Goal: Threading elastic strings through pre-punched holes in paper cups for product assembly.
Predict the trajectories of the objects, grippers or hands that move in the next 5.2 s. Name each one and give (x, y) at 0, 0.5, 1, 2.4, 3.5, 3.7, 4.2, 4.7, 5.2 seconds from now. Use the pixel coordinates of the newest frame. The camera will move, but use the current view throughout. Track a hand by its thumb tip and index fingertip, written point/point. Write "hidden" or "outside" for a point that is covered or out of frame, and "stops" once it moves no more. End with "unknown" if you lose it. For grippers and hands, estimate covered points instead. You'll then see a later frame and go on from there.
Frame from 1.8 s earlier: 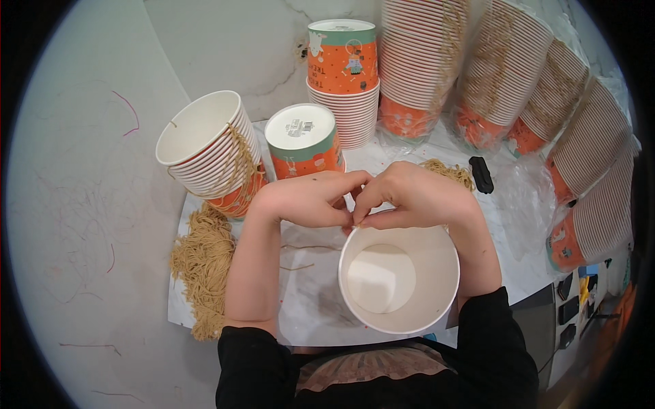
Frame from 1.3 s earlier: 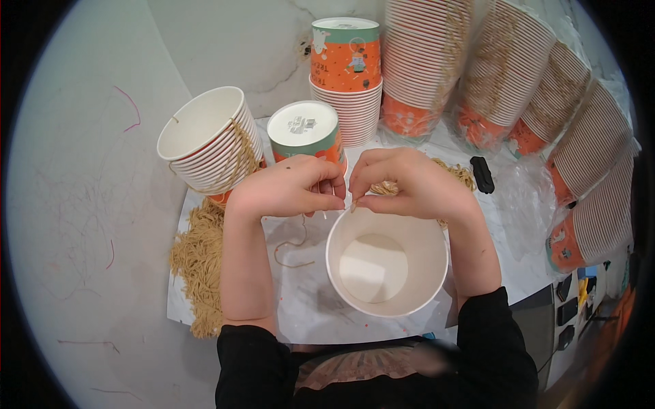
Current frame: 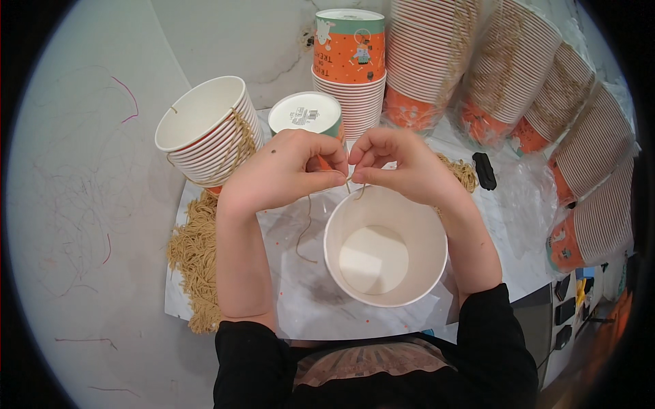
orange printed paper cup with white interior: (385, 246) (382, 249) (383, 249) (383, 241) (384, 239) (380, 241) (382, 238) (382, 238) (378, 234)
tan elastic string: (309, 207) (311, 203) (312, 204) (315, 207) (318, 204) (316, 205) (315, 205) (319, 204) (319, 197)
left hand: (339, 181)/(335, 175) (348, 182)/(338, 179) (340, 182)/(346, 175) (350, 161)/(349, 168) (369, 155)/(371, 166) (361, 160)/(360, 168) (357, 160)/(356, 158) (360, 159)/(351, 157) (361, 151)/(356, 151)
right hand: (358, 178)/(356, 166) (352, 182)/(353, 171) (364, 179)/(362, 163) (360, 180)/(369, 174) (377, 169)/(383, 162) (379, 170)/(385, 165) (372, 166)/(373, 159) (370, 165)/(372, 154) (368, 160)/(370, 148)

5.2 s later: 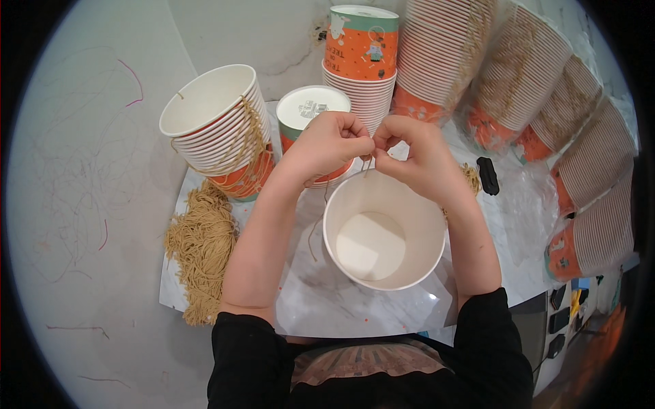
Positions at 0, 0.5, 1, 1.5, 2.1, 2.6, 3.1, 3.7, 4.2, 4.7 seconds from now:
orange printed paper cup with white interior: (383, 232) (382, 225) (379, 220) (374, 212) (373, 212) (378, 206) (373, 204) (368, 198) stops
tan elastic string: (325, 192) (320, 204) (316, 221) (378, 132) (386, 134) (384, 134) (377, 130) (377, 128) (379, 133) (372, 139)
left hand: (370, 148)/(365, 148) (367, 144)/(358, 141) (361, 137)/(362, 130) (378, 116)/(377, 107) (382, 123)/(380, 116) (387, 119)/(384, 113) (376, 119)/(361, 114) (358, 136)/(366, 134) (376, 126)/(369, 132) (371, 126)/(363, 136)
right hand: (377, 157)/(380, 146) (377, 155)/(381, 144) (374, 150)/(376, 142) (390, 119)/(390, 120) (393, 118)/(391, 121) (395, 120)/(392, 123) (387, 124)/(386, 121) (387, 121)/(382, 123) (383, 126)/(379, 126) (374, 145)/(377, 133)

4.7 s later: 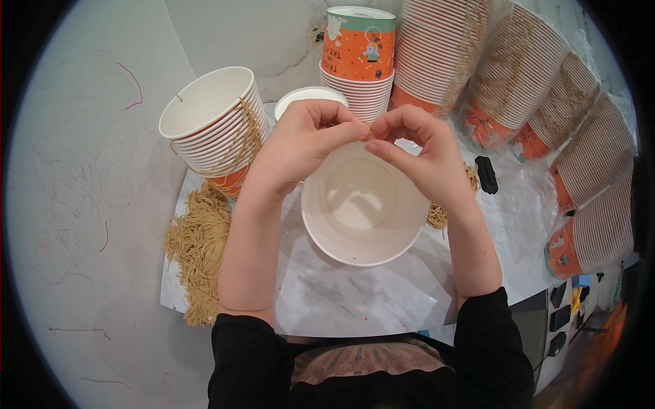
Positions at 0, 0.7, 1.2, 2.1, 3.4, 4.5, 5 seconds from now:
orange printed paper cup with white interior: (364, 199) (366, 205) (361, 203) (366, 205) (373, 238) (358, 255) (362, 237)
tan elastic string: (369, 138) (360, 142) (359, 144) (367, 156) (346, 147) (351, 154) (386, 165)
left hand: (368, 126)/(361, 135) (357, 132)/(349, 139) (350, 136)/(339, 143) (345, 150)/(341, 156) (320, 109)/(303, 95) (334, 90)/(318, 92) (364, 117)/(343, 98)
right hand: (371, 144)/(374, 132) (367, 154)/(375, 143) (376, 161)/(379, 151) (390, 169)/(394, 160) (390, 196)/(390, 189) (365, 206)/(368, 208) (390, 117)/(380, 150)

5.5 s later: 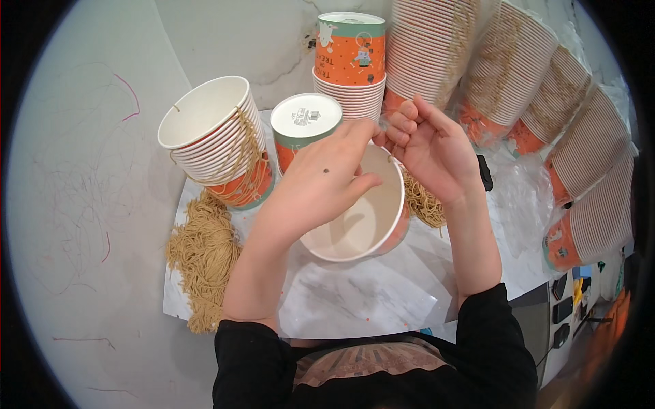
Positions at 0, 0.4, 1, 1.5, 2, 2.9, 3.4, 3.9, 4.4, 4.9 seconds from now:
orange printed paper cup with white interior: (356, 210) (354, 231) (328, 211) (329, 212) (329, 212) (329, 212) (329, 212) (324, 208) (337, 224) (349, 208)
tan elastic string: (394, 152) (419, 148) (417, 132) (403, 165) (394, 168) (397, 161) (414, 175) (415, 172) (414, 168) (362, 178)
left hand: (381, 177)/(372, 143) (380, 174)/(369, 165) (306, 161)/(302, 156) (389, 178)/(397, 142) (376, 170)/(373, 167) (374, 161)/(365, 176) (381, 169)/(380, 189) (311, 274)/(341, 229) (320, 217)/(333, 194) (340, 195)/(342, 158)
right hand: (419, 97)/(416, 117) (474, 84)/(473, 97) (544, 98)/(546, 109) (409, 169)/(427, 190) (409, 179)/(422, 194) (394, 167)/(394, 161) (404, 185)/(405, 172) (410, 179)/(412, 168) (404, 171)/(411, 165) (374, 190)/(388, 180)

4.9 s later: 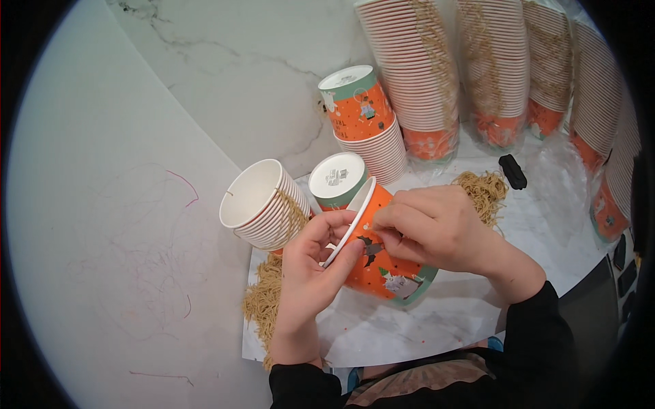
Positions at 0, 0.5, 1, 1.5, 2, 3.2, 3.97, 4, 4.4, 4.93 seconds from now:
orange printed paper cup with white interior: (381, 248) (381, 249) (364, 250) (375, 257) (366, 267) (373, 244) (400, 282) (402, 282) (407, 285) (401, 289)
tan elastic string: (369, 227) (369, 227) (364, 230) (362, 231) (362, 232) (369, 219) (372, 230) (373, 230) (375, 232) (354, 297)
left hand: (361, 242)/(357, 213) (361, 242)/(362, 213) (353, 240)/(358, 218) (356, 238)/(368, 227) (353, 239)/(360, 231) (346, 221)/(345, 219) (364, 226)/(363, 225) (364, 226)/(363, 224) (370, 221)/(370, 220) (314, 252)/(315, 225)
right hand: (384, 233)/(388, 224) (385, 230)/(384, 224) (382, 232)/(379, 227) (379, 232)/(375, 224) (379, 236)/(374, 227) (384, 224)/(380, 214) (383, 233)/(382, 226) (383, 235)/(383, 228) stops

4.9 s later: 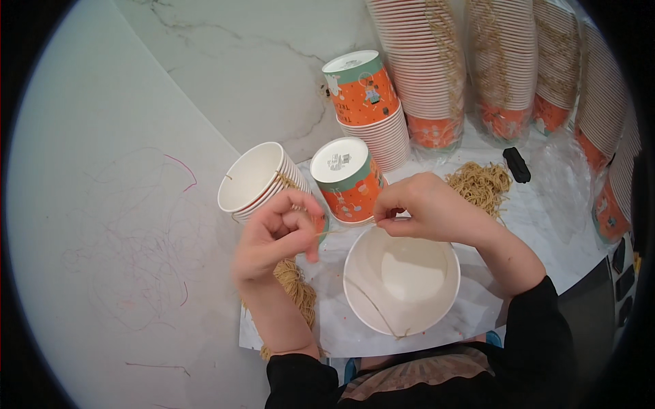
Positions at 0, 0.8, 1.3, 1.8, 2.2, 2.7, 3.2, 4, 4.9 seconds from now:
orange printed paper cup with white interior: (402, 278) (404, 285) (404, 286) (406, 284) (412, 275) (413, 274) (414, 268) stops
tan elastic string: (355, 285) (369, 234) (369, 236) (369, 222) (365, 227) (378, 218) (379, 213) (353, 258) (350, 257)
left hand: (315, 237)/(317, 209) (364, 235)/(362, 228) (369, 228)/(371, 214) (366, 223)/(370, 209) (364, 235)/(361, 219) (374, 226)/(370, 229) (372, 218)/(365, 217) (379, 211)/(371, 207) (374, 202)/(378, 208)
right hand: (388, 224)/(389, 216) (387, 235)/(385, 229) (387, 240)/(380, 232) (388, 238)/(386, 230) (398, 229)/(397, 222) (394, 220)/(395, 212) (394, 205)/(396, 198) (391, 208)/(392, 202) (391, 209)/(390, 202)

